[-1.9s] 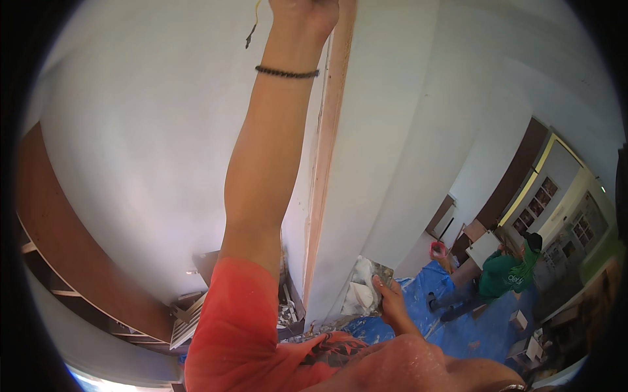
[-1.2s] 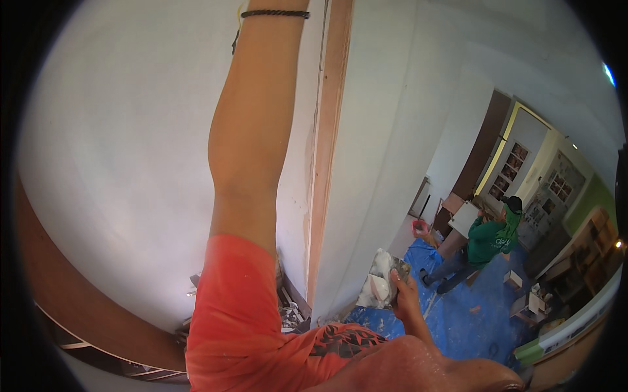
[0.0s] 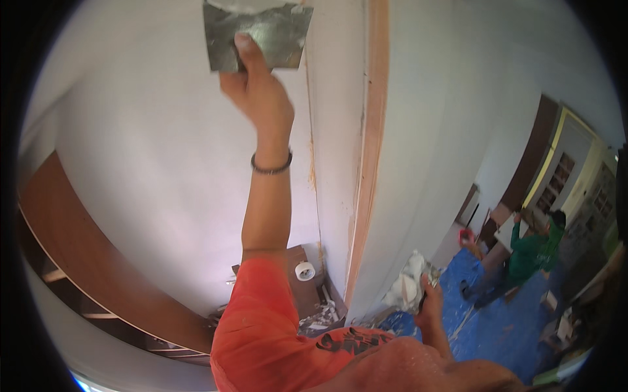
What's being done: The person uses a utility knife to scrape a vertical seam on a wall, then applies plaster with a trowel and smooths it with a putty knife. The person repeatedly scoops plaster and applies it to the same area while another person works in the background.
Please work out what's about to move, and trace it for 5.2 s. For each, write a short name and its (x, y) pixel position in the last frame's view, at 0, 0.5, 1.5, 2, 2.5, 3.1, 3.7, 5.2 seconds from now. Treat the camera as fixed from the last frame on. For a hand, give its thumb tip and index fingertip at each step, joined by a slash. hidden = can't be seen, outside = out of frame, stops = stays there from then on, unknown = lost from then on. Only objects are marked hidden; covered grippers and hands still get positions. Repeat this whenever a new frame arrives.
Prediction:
flat metal putty scraper: (257, 35) (377, 274) (356, 273) (394, 272) (336, 227) (158, 31) hidden (139, 36)
metal plate loaded with plaster: (412, 283) (402, 265) (423, 260) (420, 257) (431, 250) (436, 273) (438, 278) (431, 284)
left hand: (251, 43)/(249, 33) (376, 292)/(386, 281) (352, 268)/(348, 256) (390, 289)/(405, 275) (326, 239)/(325, 227) (162, 33)/(174, 3) (154, 28)/(161, 9) (148, 25)/(128, 17)
right hand: (425, 274)/(419, 265) (414, 255)/(402, 250) (440, 252)/(432, 246) (430, 251)/(422, 244) (447, 244)/(440, 238) (449, 269)/(448, 266) (450, 278)/(447, 274) (443, 281)/(438, 278)

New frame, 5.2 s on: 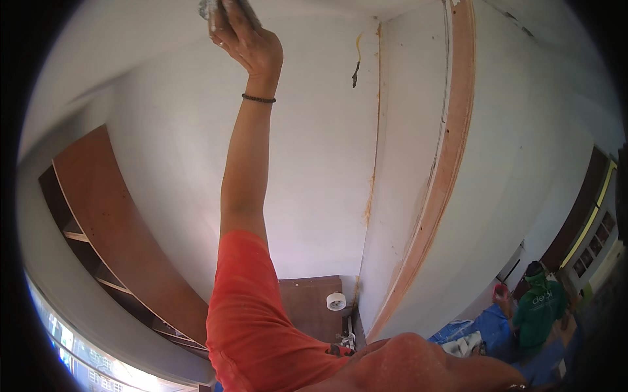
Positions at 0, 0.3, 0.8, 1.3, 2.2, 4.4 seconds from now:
flat metal putty scraper: (228, 10) (272, 29) (361, 85) (450, 338) (450, 321) (498, 332)
metal plate loaded with plaster: (463, 345) (468, 352) (468, 342) (455, 322) (455, 355) (526, 336)
left hand: (241, 1)/outside outside (370, 115)/(361, 86) (437, 346)/(458, 337) (444, 314)/(443, 311) (482, 325)/(498, 319)
right hand: (476, 345)/(471, 340) (482, 350)/(478, 344) (483, 344)/(478, 335) (464, 324)/(452, 317) (476, 341)/(466, 334) (541, 342)/(544, 335)

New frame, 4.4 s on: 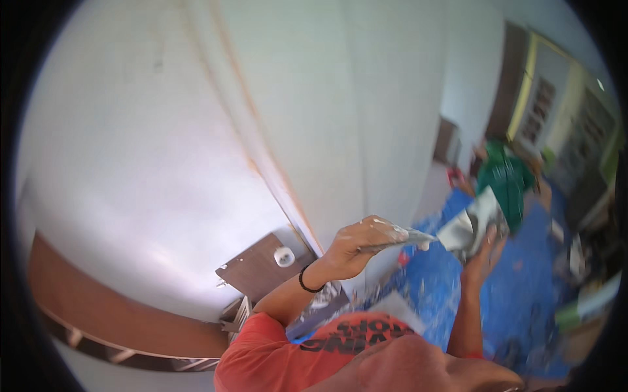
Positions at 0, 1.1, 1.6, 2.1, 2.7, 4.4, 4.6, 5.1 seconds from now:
right hand: (495, 230)/(499, 219) (490, 226)/(497, 212) (497, 235)/(503, 231) (494, 231)/(501, 226) stops

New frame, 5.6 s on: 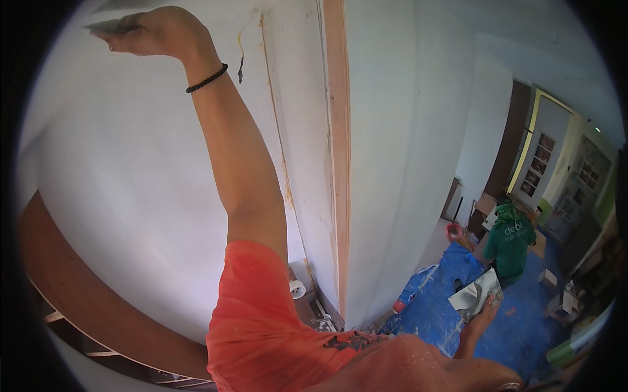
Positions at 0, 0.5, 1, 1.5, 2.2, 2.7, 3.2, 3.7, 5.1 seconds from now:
flat metal putty scraper: (113, 24) (108, 47) (105, 72) (104, 98) (372, 269) (295, 10) hidden hidden (410, 294)
metal plate loaded with plaster: (476, 296) (475, 297) (474, 294) (466, 291) (428, 276) (432, 272) (437, 275) (433, 277) (418, 280)
left hand: (140, 8)/(121, 9) outside outside (89, 121)/(93, 98) (353, 285)/(373, 265) outside outside outside (402, 310)/(416, 295)
right hand: (494, 296)/(496, 290) (495, 296)/(496, 292) (494, 294)/(495, 287) (482, 287)/(480, 277) (438, 267)/(428, 261) (444, 263)/(435, 256) (449, 267)/(441, 259) (447, 269)/(438, 261) (422, 274)/(413, 268)

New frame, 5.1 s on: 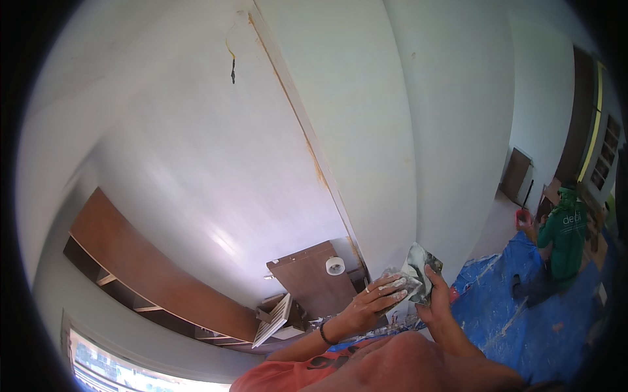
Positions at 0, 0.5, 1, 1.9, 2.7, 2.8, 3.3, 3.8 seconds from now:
flat metal putty scraper: (397, 286) (346, 287) (319, 263) (266, 251) (360, 240) (303, 200) hidden hidden
metal plate loaded with plaster: (421, 271) (418, 253) (385, 287) (395, 242) (423, 188) (431, 182) (433, 186) (440, 183)
left hand: (387, 302)/(399, 290) (327, 274)/(334, 268) (311, 276)/(320, 266) (252, 262)/(241, 258) (348, 251)/(354, 238) (306, 217)/(301, 200) (243, 36)/(233, 25) (222, 10)/(209, 6)
right hand: (426, 266)/(420, 256) (434, 254)/(437, 239) (398, 281)/(395, 273) (408, 235)/(408, 220) (431, 190)/(436, 175) (445, 185)/(449, 168) (452, 187)/(456, 168) (460, 184)/(463, 165)

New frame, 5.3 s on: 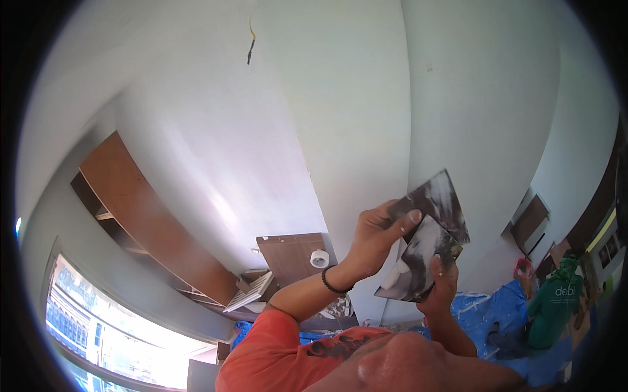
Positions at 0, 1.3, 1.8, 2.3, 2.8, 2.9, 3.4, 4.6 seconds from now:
flat metal putty scraper: (432, 208) (442, 201) (443, 200) (446, 201) (448, 200) (446, 201) stops
metal plate loaded with plaster: (417, 261) (426, 252) (428, 252) (430, 253) (431, 252) (429, 253) stops
left hand: (408, 211)/(411, 198) outside outside outside outside outside outside outside
right hand: (434, 262)/(432, 246) (445, 249)/(442, 235) (446, 250)/(444, 236) (448, 250)/(445, 238) (447, 252)/(446, 239) (447, 252)/(447, 238) (445, 251)/(444, 238) (443, 252)/(440, 238)

